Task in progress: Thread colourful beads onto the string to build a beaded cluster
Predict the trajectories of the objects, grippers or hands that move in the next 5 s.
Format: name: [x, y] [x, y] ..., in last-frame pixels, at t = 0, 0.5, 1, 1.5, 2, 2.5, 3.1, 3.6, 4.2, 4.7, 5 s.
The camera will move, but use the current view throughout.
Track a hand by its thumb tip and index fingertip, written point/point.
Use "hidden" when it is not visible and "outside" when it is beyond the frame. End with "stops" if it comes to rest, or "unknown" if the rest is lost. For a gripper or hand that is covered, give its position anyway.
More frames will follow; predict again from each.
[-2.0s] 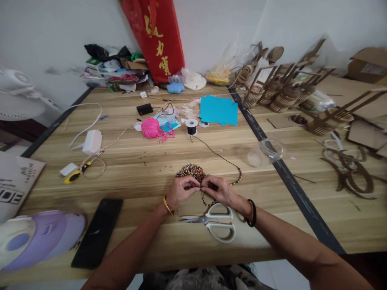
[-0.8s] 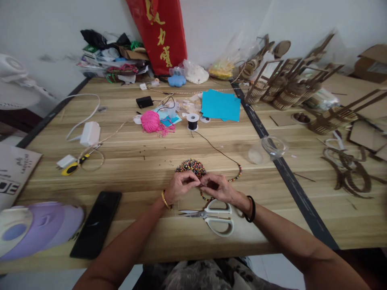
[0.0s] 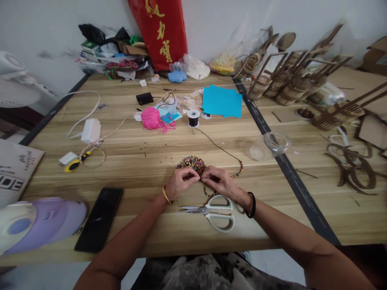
left hand: [201, 178]/[199, 181] [199, 176]/[199, 178] [200, 181]/[203, 182] [205, 184]/[208, 183] [206, 185]/[208, 184] [200, 181]/[204, 182] [203, 181]/[208, 181] [202, 182]/[207, 182] [202, 181]/[203, 182] [198, 175]/[199, 173] [199, 176]/[200, 175]
right hand: [202, 180]/[202, 181] [204, 177]/[204, 179] [206, 173]/[206, 173] [207, 172]/[207, 173] [207, 171]/[207, 173] [206, 173]/[206, 172] [207, 172]/[207, 174] [207, 173]/[207, 174] [206, 173]/[207, 175] [205, 175]/[206, 177] [205, 177]/[205, 179]

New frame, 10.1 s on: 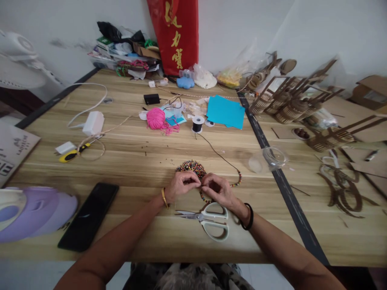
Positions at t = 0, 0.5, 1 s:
left hand: [202, 185]/[200, 186] [201, 184]/[200, 186] [193, 180]/[196, 182]
right hand: [203, 189]/[204, 188] [203, 186]/[202, 187] [206, 180]/[207, 181]

